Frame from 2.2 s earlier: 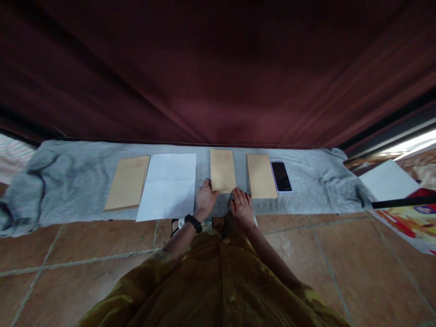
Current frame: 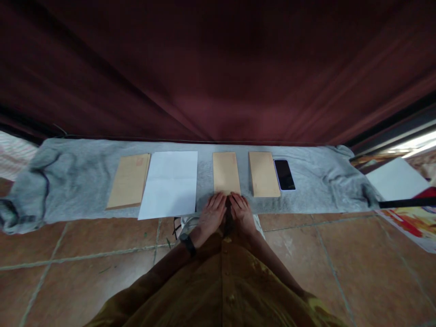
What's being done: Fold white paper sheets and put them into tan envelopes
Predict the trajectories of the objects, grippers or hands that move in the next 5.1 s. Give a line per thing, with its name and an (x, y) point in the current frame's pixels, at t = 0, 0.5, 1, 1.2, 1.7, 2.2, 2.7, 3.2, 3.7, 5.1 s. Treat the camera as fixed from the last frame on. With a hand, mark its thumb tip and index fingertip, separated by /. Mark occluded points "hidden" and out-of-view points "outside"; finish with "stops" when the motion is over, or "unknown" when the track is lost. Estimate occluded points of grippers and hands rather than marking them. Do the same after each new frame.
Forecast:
left hand: (224, 208)/(226, 198) (226, 213)/(226, 198) (222, 214)/(219, 199) (224, 214)/(220, 198) (230, 215)/(233, 197) (229, 216)/(230, 198) (222, 215)/(222, 197) (218, 215)/(221, 198) (221, 214)/(221, 198) (232, 213)/(231, 199)
right hand: (233, 208)/(228, 197) (230, 207)/(227, 197) (237, 208)/(234, 196) (237, 208)/(235, 196) (237, 209)/(232, 197) (238, 207)/(235, 196) (240, 207)/(238, 195) (225, 207)/(223, 196) (233, 207)/(231, 195) (233, 203)/(231, 194)

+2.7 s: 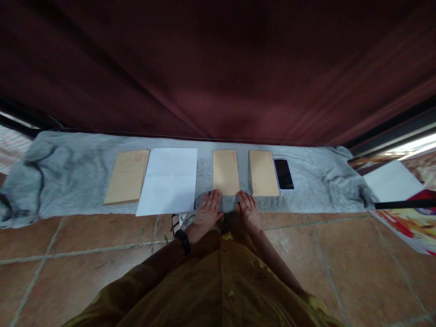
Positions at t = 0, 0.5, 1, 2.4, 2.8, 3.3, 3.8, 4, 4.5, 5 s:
left hand: (220, 212)/(221, 195) (216, 212)/(220, 196) (219, 212)/(220, 195) (231, 211)/(230, 197) (231, 211)/(231, 196) (231, 209)/(229, 195) (230, 208)/(230, 194) (228, 203)/(230, 191) (225, 198)/(228, 186) (227, 208)/(229, 196)
right hand: (239, 205)/(237, 194) (224, 205)/(222, 194) (232, 205)/(230, 193) (231, 201)/(230, 192) (232, 194)/(230, 185) (232, 194)/(230, 185) (233, 202)/(230, 193) stops

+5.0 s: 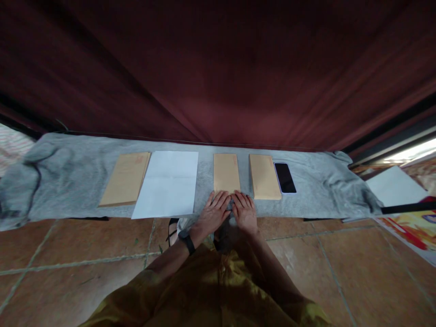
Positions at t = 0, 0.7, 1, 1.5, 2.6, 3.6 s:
left hand: (229, 211)/(231, 198) (228, 214)/(229, 199) (228, 216)/(229, 199) (226, 216)/(228, 199) (222, 215)/(221, 198) (225, 214)/(225, 199)

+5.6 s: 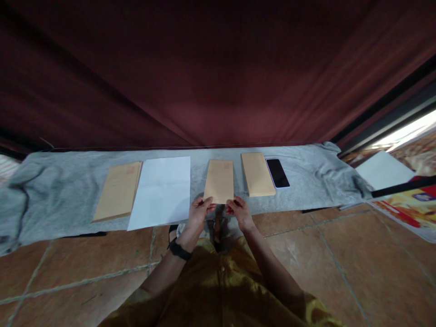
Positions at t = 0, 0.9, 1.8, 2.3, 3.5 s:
tan envelope: (219, 181) (222, 178) (221, 181) (226, 173) (266, 168)
left hand: (215, 198)/(209, 202) (219, 200)/(217, 202) (219, 204)/(217, 207) (227, 201)/(223, 200) (251, 190)/(248, 189)
right hand: (227, 201)/(228, 203) (225, 199)/(227, 203) (235, 197)/(235, 202) (244, 197)/(242, 197) (268, 189)/(270, 195)

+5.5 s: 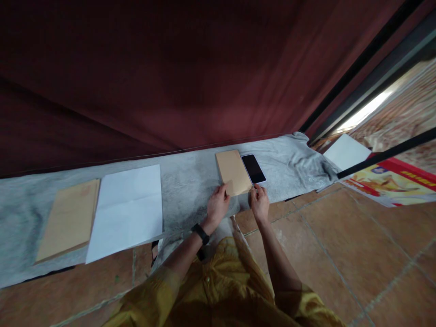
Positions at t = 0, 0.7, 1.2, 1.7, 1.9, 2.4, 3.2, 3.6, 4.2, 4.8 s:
creased white paper sheet: (127, 210) (127, 210) (127, 210) (127, 210) (127, 210) (126, 209) (187, 200) (193, 201) (191, 203) (189, 206)
right hand: (254, 188)/(253, 185) (254, 192)/(252, 187) (233, 207)/(231, 200) (167, 226)/(164, 220) (161, 225)/(157, 220) (154, 220)/(153, 218) (216, 212)/(214, 212) (219, 218)/(218, 218) (218, 216)/(218, 214) (211, 204)/(212, 203)

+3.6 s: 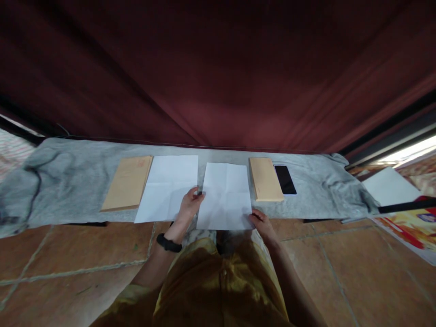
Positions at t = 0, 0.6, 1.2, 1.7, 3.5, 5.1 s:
creased white paper sheet: (225, 194) (224, 195) (222, 198) (225, 197) (221, 198) (192, 196)
right hand: (249, 216)/(246, 216) (249, 214)/(246, 213) (244, 201)/(242, 201) (247, 198)/(248, 199) (249, 209)/(246, 202) (210, 218)/(195, 204)

